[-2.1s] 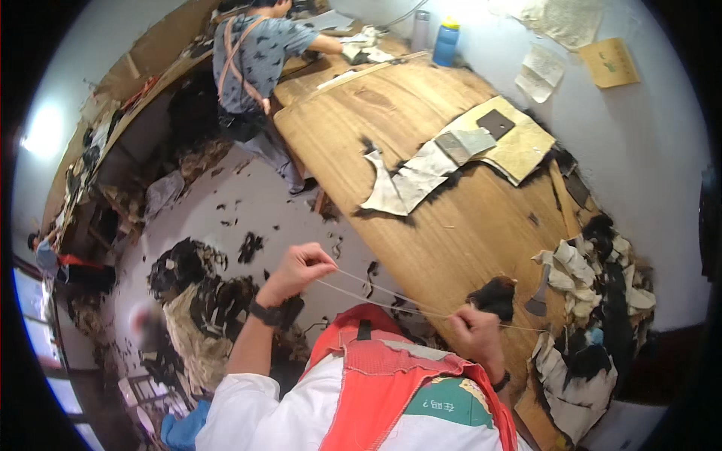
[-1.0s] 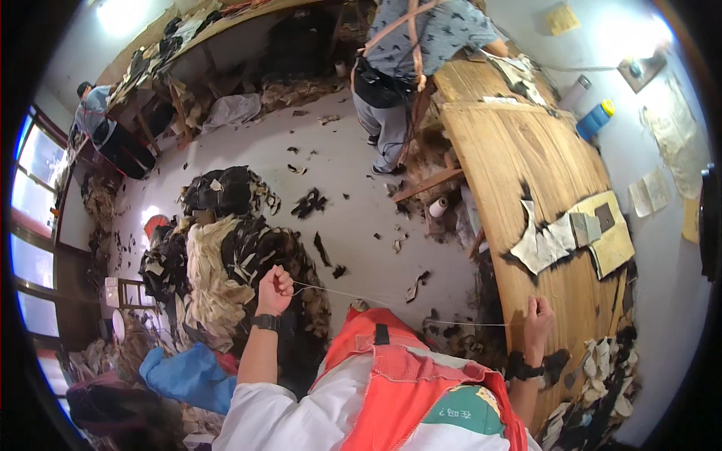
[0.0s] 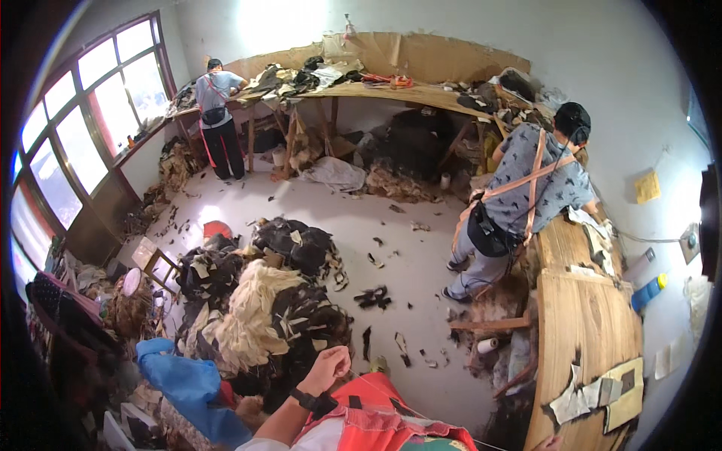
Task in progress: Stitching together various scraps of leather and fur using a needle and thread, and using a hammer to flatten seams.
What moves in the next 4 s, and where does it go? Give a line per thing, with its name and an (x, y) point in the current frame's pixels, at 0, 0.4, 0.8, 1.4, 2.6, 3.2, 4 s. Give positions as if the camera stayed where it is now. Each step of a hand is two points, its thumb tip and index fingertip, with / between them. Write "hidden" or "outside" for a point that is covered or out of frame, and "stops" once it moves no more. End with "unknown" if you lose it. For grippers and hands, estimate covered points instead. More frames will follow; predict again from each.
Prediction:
needle with white thread: (485, 443) (434, 408) (436, 400) (433, 399) (419, 397) (419, 399) (412, 387)
left hand: (345, 348)/(344, 361) (342, 320)/(338, 338) (341, 317)/(344, 328) (335, 315)/(337, 328) (322, 312)/(323, 326) (314, 314)/(316, 325) (322, 308)/(324, 323)

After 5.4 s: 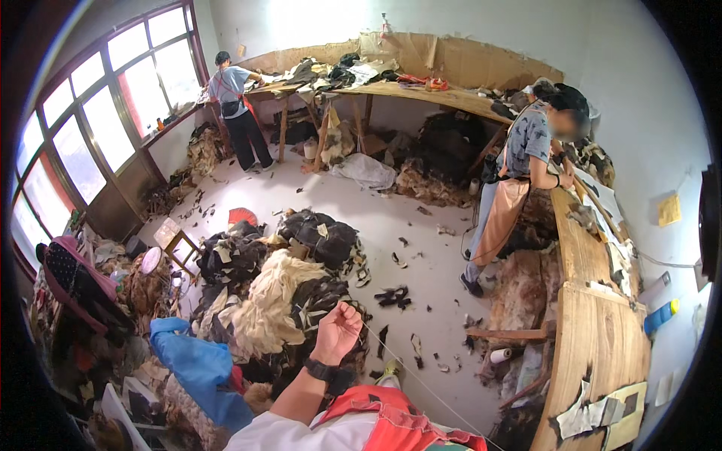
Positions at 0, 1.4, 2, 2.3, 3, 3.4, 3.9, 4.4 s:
needle with white thread: (426, 388) (422, 399) (413, 389) (412, 389) (417, 393) (407, 387) (435, 379) outside
left hand: (339, 302)/(342, 310) (335, 304)/(335, 317) (332, 303)/(335, 314) (336, 301)/(336, 316) (321, 301)/(324, 313) (305, 296)/(309, 304) (324, 252)/(326, 260) (391, 283)/(390, 293)

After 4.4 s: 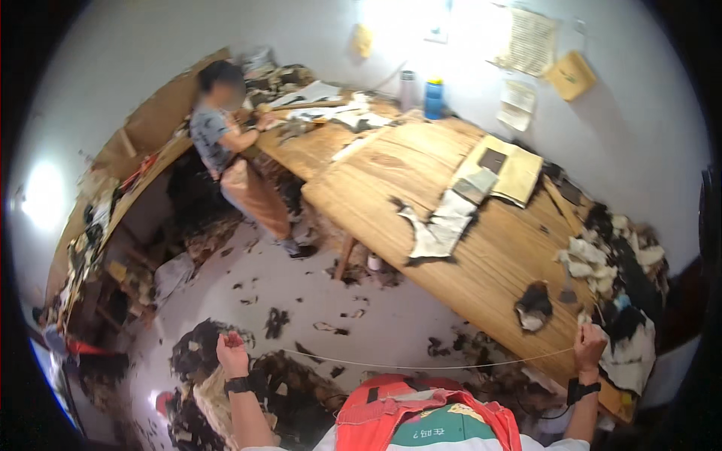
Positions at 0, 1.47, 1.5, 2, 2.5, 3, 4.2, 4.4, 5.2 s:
needle with white thread: (412, 368) (437, 250) (438, 250) (475, 266) (439, 256) (439, 258) (457, 277) (457, 276) (438, 254)
curved white hide scrap with black fur: (423, 239) (423, 238) (424, 237) (425, 242) (428, 252) stops
left hand: (218, 334)/(224, 339) (420, 285)/(432, 256) (420, 285)/(432, 256) (422, 277)/(434, 254) (424, 244)/(432, 238) (431, 252)/(438, 245) stops
right hand: (582, 328)/(584, 332) (441, 251)/(441, 250) (441, 253)/(442, 252) (473, 267)/(474, 264) (440, 263)/(449, 255) (438, 261)/(449, 255) (448, 250)/(449, 250) (448, 250)/(449, 250) (438, 257)/(447, 247)

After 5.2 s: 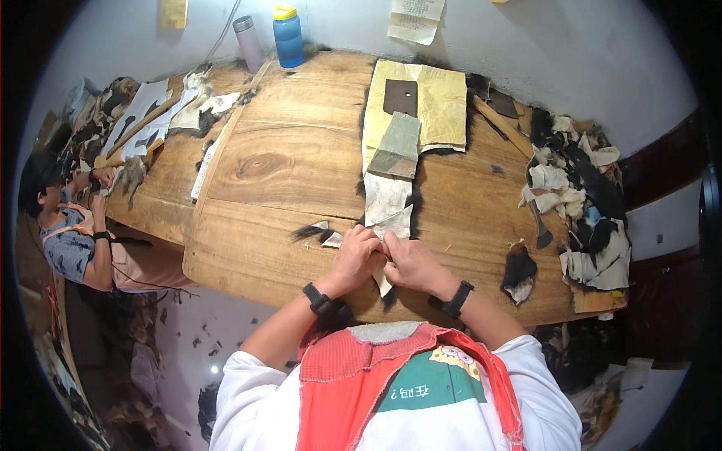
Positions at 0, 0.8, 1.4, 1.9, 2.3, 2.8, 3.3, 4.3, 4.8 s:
needle with white thread: (387, 259) (367, 288) (461, 322) (451, 332) (400, 288) (373, 312) (370, 318) (397, 288) (381, 297)
left hand: (381, 258)/(379, 254) (380, 258)/(382, 254) (376, 256)/(377, 252) (374, 251)/(375, 247) (376, 254)/(378, 250) (379, 258)/(380, 255) (375, 260)/(380, 254) (381, 296)/(389, 288) (371, 288)/(378, 286)
right hand: (389, 264)/(393, 246) (371, 310)/(375, 309) (529, 369)/(530, 373) (510, 377)/(513, 378) (411, 292)/(414, 292) (374, 333)/(375, 333) (360, 352)/(360, 357) (399, 290)/(397, 294) (384, 310)/(382, 315)

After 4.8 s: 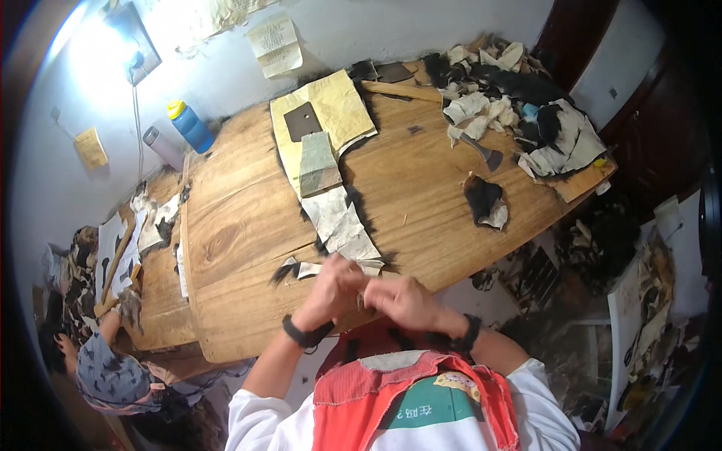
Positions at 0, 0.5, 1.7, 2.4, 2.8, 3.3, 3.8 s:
needle with white thread: (363, 293) (377, 320) (377, 262) (471, 238) (564, 256) (599, 229) (594, 217)
curved white hide scrap with black fur: (363, 268) (363, 276) (361, 274) (335, 271) (335, 271) (335, 271) hidden
left hand: (360, 292)/(366, 286) (356, 258)/(353, 257) (374, 307)/(359, 269) (371, 300)/(343, 264) (367, 293)/(341, 263) (367, 296)/(340, 265) unknown
right hand: (371, 303)/(375, 308) (394, 347)/(405, 345) (376, 263)/(386, 261) (479, 242)/(475, 243) (591, 220)/(591, 220) (609, 187)/(609, 188) (603, 198)/(602, 199)

